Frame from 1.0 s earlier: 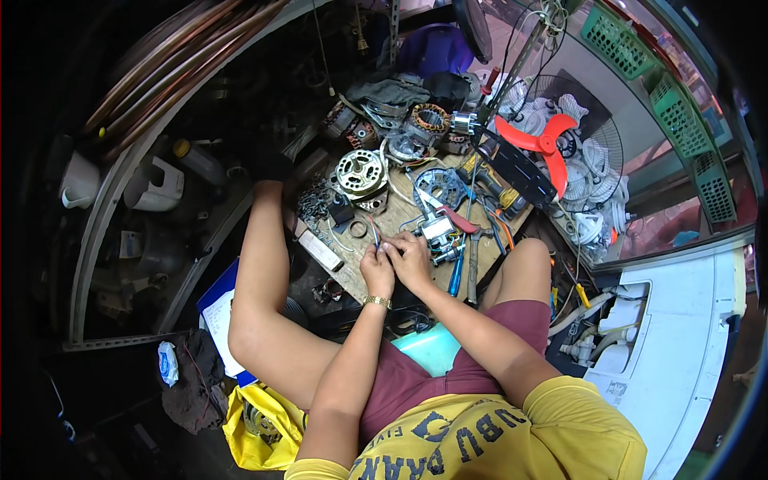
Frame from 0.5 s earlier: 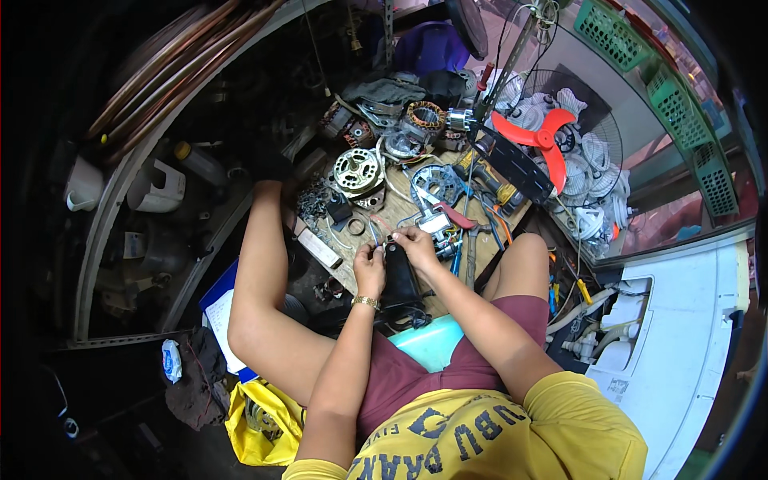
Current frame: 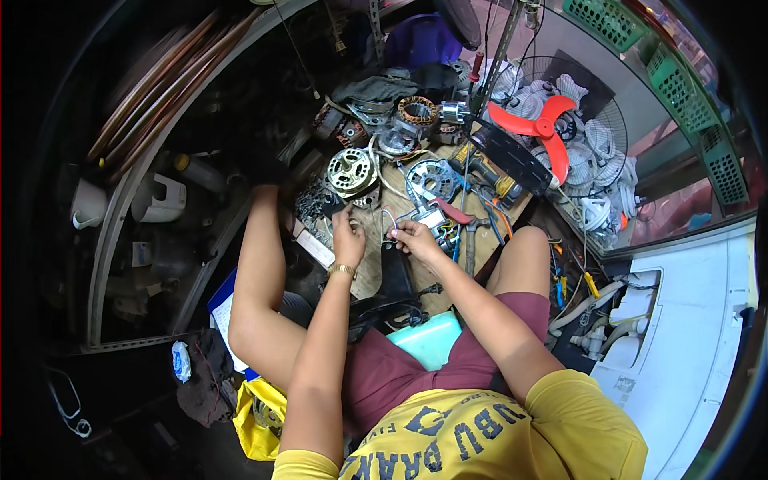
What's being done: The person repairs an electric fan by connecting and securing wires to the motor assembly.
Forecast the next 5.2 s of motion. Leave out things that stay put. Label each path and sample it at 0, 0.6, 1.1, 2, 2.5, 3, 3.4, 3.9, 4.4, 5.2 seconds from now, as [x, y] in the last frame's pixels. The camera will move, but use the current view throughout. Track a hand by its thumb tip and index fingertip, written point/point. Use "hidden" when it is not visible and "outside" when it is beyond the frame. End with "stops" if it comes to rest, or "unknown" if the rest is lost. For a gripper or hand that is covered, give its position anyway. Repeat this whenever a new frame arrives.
grey sleeved cable with colored wires: [391, 221] [371, 223] [373, 234] [345, 240] [364, 223] [377, 202] [373, 211] [377, 220] [391, 318] [417, 325]
left hand: [362, 228]/[357, 204] [356, 207]/[350, 206] [356, 216]/[358, 212] [340, 246]/[341, 240] [355, 236]/[358, 229] [376, 300]/[375, 276] [355, 288]/[364, 276] [372, 303]/[376, 286] [376, 306]/[379, 283] [381, 253]/[379, 248]
right hand: [391, 233]/[391, 232] [379, 232]/[379, 229] [379, 243]/[379, 241] [357, 243]/[349, 232] [374, 224]/[372, 224] [388, 219]/[390, 215] [384, 308]/[375, 298] [382, 293]/[381, 297] [380, 330]/[380, 331] [412, 310]/[404, 310]

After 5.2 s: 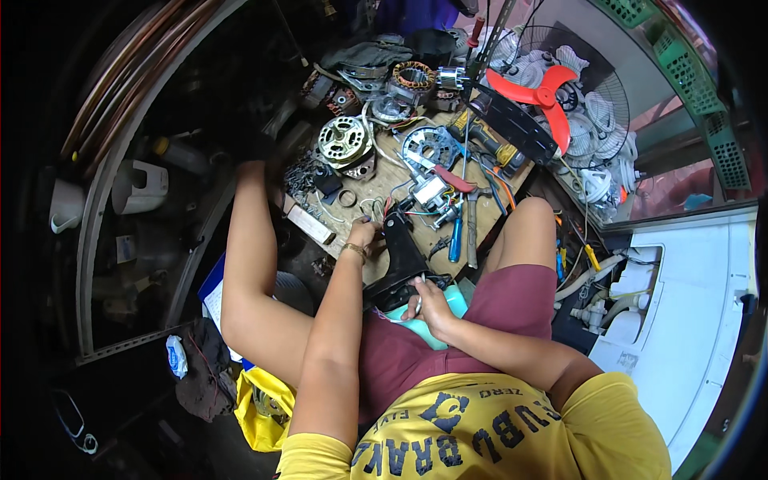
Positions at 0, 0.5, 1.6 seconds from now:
grey sleeved cable with colored wires: [419, 300] [423, 303] [384, 250]
left hand: [378, 226]/[375, 221] [357, 225]/[362, 222] [367, 224]/[361, 208]
right hand: [415, 285]/[406, 285] [419, 286]/[413, 287] [369, 218]/[360, 206]

